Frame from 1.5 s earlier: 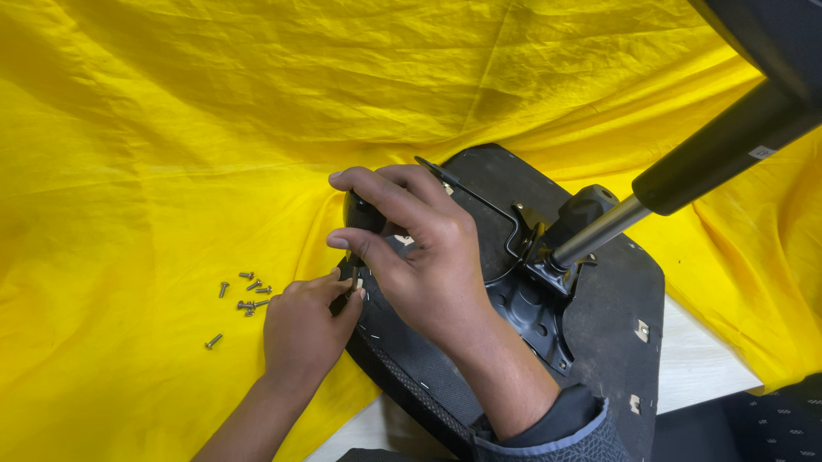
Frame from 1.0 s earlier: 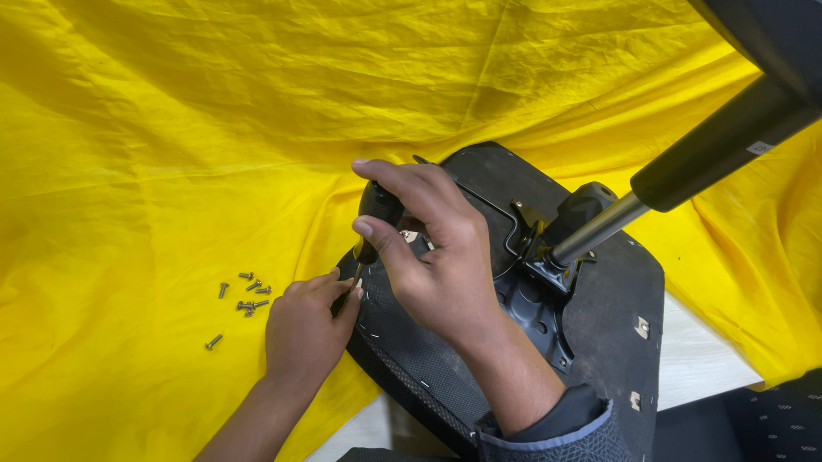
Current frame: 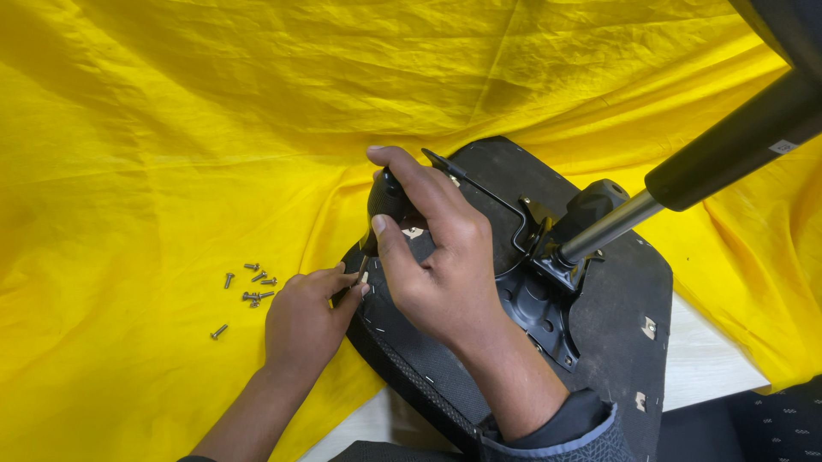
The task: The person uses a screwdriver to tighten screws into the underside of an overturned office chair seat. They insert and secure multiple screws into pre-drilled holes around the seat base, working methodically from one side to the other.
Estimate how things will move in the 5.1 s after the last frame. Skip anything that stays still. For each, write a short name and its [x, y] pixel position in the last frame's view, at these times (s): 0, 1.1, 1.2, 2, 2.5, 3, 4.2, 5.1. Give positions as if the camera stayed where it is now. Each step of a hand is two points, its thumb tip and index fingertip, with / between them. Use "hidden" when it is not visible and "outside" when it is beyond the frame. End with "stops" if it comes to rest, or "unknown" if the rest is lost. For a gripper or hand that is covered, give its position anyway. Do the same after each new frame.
black-handled screwdriver: [383, 216] [412, 220] [410, 221] [371, 217] [371, 213] [372, 209] stops
left hand: [367, 288]/[356, 280] [367, 298]/[343, 262] [369, 302]/[346, 261] [371, 252]/[367, 206] [372, 244]/[375, 198] [376, 241]/[381, 200] [373, 243]/[381, 195] [370, 245]/[369, 202]
right hand: [383, 222]/[380, 151] [440, 198]/[444, 143] [428, 199]/[437, 150] [379, 203]/[376, 148] [370, 216]/[371, 154] [375, 211]/[379, 153] [369, 212]/[382, 152] [360, 212]/[367, 144]

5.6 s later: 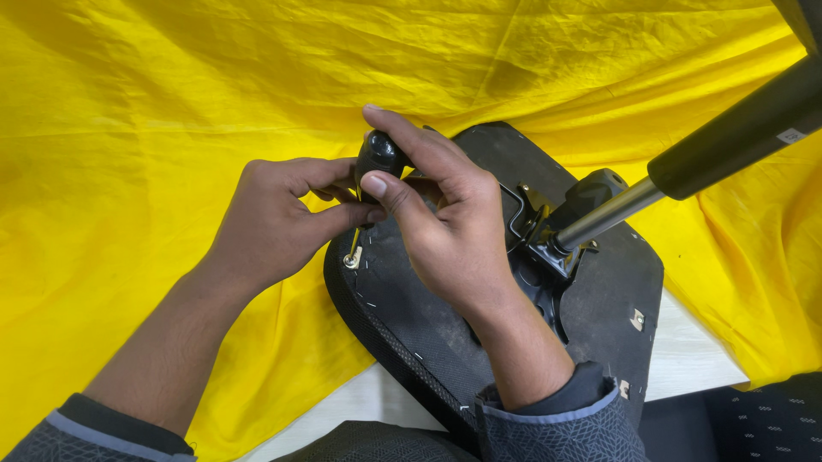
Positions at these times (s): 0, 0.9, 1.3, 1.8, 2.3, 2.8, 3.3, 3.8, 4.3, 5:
left hand: [371, 211]/[376, 180] [370, 217]/[373, 172] [374, 224]/[374, 182] [365, 224]/[364, 186] [373, 220]/[376, 185] [370, 218]/[376, 181] [369, 220]/[377, 184] [369, 217]/[373, 181] [366, 221]/[347, 204] [362, 221]/[349, 185]
right hand: [370, 183]/[370, 114] [350, 183]/[372, 123] [360, 183]/[383, 120] [370, 180]/[383, 121] [367, 185]/[371, 125] [372, 183]/[370, 122] [369, 183]/[370, 125] [376, 187]/[373, 130] [382, 177]/[374, 125] [357, 192]/[363, 134]

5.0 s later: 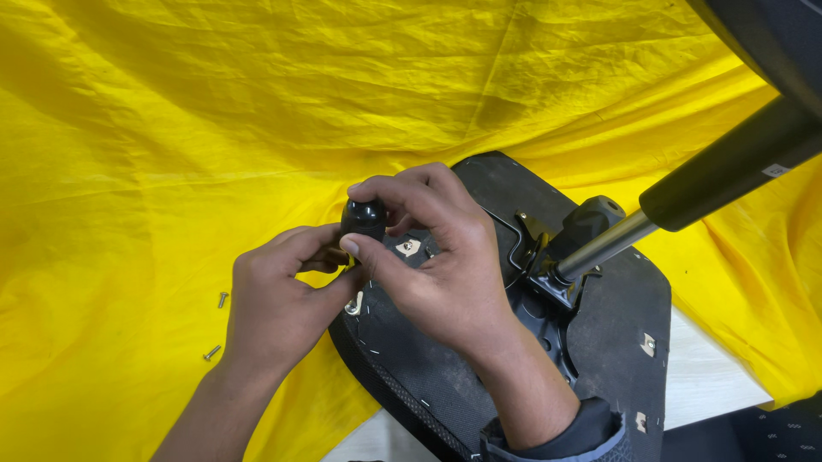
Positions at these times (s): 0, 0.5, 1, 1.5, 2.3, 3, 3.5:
black-handled screwdriver: [361, 234] [366, 236] [370, 234] [365, 238] [365, 228] [359, 232] [339, 238]
left hand: [363, 268]/[349, 234] [364, 271]/[355, 240] [369, 272]/[356, 243] [365, 267]/[351, 237] [368, 269]/[360, 241] [362, 270]/[360, 245] [349, 267]/[334, 254]
right hand: [354, 248]/[357, 193] [340, 249]/[366, 199] [345, 248]/[359, 191] [346, 258]/[353, 196] [353, 241]/[356, 194] [350, 250]/[357, 183] [355, 253]/[326, 193]

